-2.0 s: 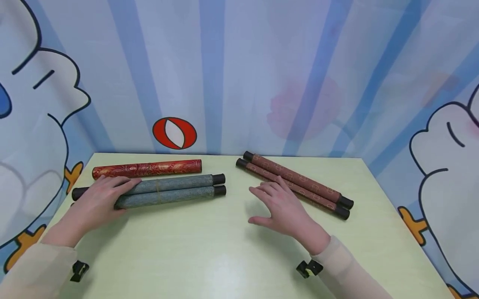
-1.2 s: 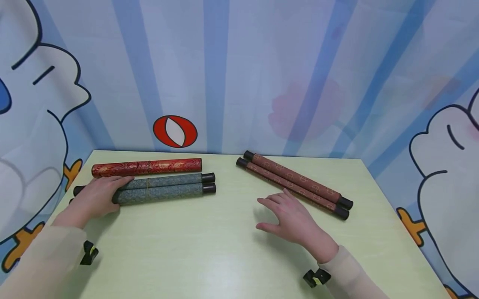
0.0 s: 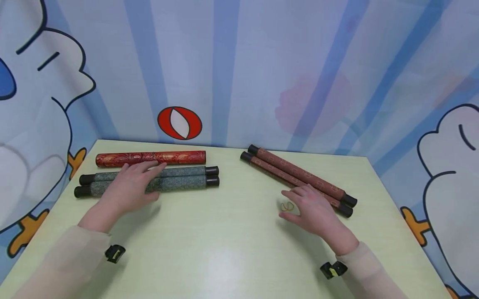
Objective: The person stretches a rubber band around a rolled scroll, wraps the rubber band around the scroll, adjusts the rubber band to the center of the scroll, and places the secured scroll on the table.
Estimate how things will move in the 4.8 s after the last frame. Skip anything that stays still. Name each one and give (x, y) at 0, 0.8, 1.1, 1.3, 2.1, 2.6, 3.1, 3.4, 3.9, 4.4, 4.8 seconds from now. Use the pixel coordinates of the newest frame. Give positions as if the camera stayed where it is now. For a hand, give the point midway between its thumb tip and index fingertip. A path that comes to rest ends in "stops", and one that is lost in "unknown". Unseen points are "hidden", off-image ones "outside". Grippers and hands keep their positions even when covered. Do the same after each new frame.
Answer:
thin yellow rubber band: (287, 206) (286, 207) (282, 208) (280, 208) (279, 199) (278, 192) (260, 184) (258, 184) (256, 184) stops
left hand: (169, 177) (199, 186) (205, 190) (207, 192) (212, 196) (223, 193) (253, 184) (258, 181) (249, 183) stops
right hand: (277, 199) (280, 206) (279, 204) (278, 204) (283, 202) (275, 191) (264, 184) (261, 184) (262, 182) (262, 180) (258, 182)

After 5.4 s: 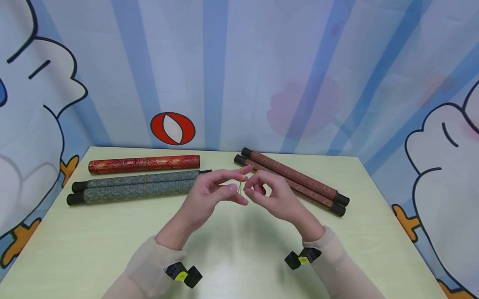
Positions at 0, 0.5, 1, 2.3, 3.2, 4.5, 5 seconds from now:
reddish-brown patterned scroll: (290, 179) (290, 179) (290, 179) (288, 177) (292, 177) (278, 183) (276, 184)
thin yellow rubber band: (241, 184) (231, 177) (226, 174) (221, 180) stops
left hand: (241, 180) (238, 175) (236, 172) (231, 176) (226, 175) stops
right hand: (247, 188) (250, 190) (258, 185) (279, 174) (282, 175) (272, 183) (269, 183)

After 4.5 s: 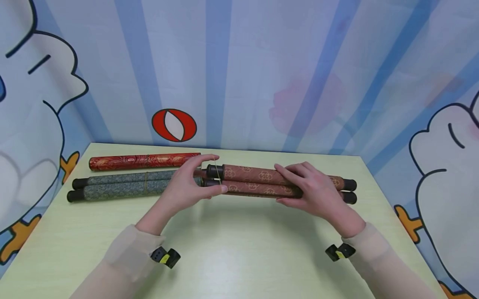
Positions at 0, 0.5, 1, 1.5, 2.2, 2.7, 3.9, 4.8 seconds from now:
reddish-brown patterned scroll: (280, 183) (278, 184) (276, 186) (273, 187) (273, 188) (270, 184) (267, 172) (268, 170)
thin yellow rubber band: (219, 175) (220, 177) (223, 183) (224, 183) (222, 185) (219, 183) (219, 162) (230, 167)
left hand: (223, 170) (225, 173) (228, 180) (229, 180) (224, 178) (219, 170) (217, 170) (233, 197)
right hand: (274, 182) (271, 182) (269, 183) (266, 185) (264, 186) (261, 183) (255, 171) (257, 168)

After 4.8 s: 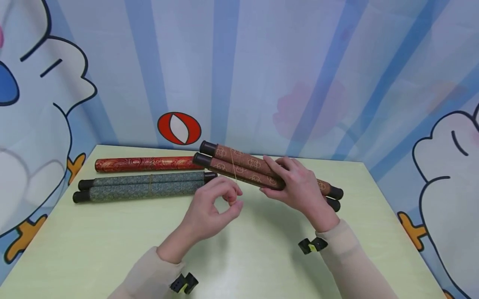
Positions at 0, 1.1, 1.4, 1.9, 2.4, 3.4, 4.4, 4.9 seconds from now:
reddish-brown patterned scroll: (272, 174) (275, 166) (275, 166) (274, 167) (272, 172) (278, 189) (280, 194) (278, 195)
thin yellow rubber band: (234, 170) (234, 159) (238, 156) (238, 149) (230, 159) (224, 192) (221, 199) (220, 199)
left hand: (237, 200) (222, 171) (220, 167) (219, 168) (217, 166) (220, 190) (223, 195) (223, 195)
right hand: (260, 172) (265, 164) (266, 164) (265, 166) (263, 170) (268, 188) (267, 192) (266, 193)

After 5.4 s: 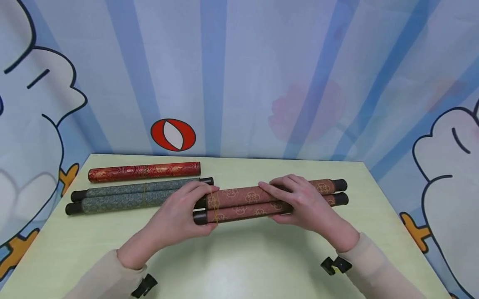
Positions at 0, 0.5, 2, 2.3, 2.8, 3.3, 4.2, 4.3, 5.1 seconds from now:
reddish-brown patterned scroll: (273, 200) (270, 199) (265, 186) (264, 184) (264, 179) (263, 178) (257, 175) (257, 174) (257, 179)
thin yellow rubber band: (216, 207) (216, 206) (215, 188) (216, 187) (215, 179) (215, 177) (208, 177) (207, 179) (210, 182)
left hand: (219, 202) (216, 203) (220, 185) (219, 182) (212, 175) (215, 173) (211, 171) (212, 171) (215, 176)
right hand: (263, 197) (260, 197) (258, 185) (257, 184) (257, 178) (256, 177) (252, 174) (251, 174) (251, 178)

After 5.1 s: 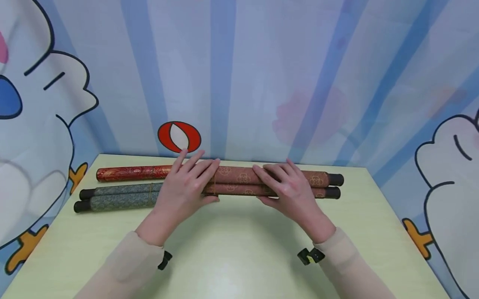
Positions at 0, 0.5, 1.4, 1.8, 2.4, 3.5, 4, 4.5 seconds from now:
reddish-brown patterned scroll: (260, 181) (264, 182) (259, 180) (257, 178) (259, 176) (251, 176) stops

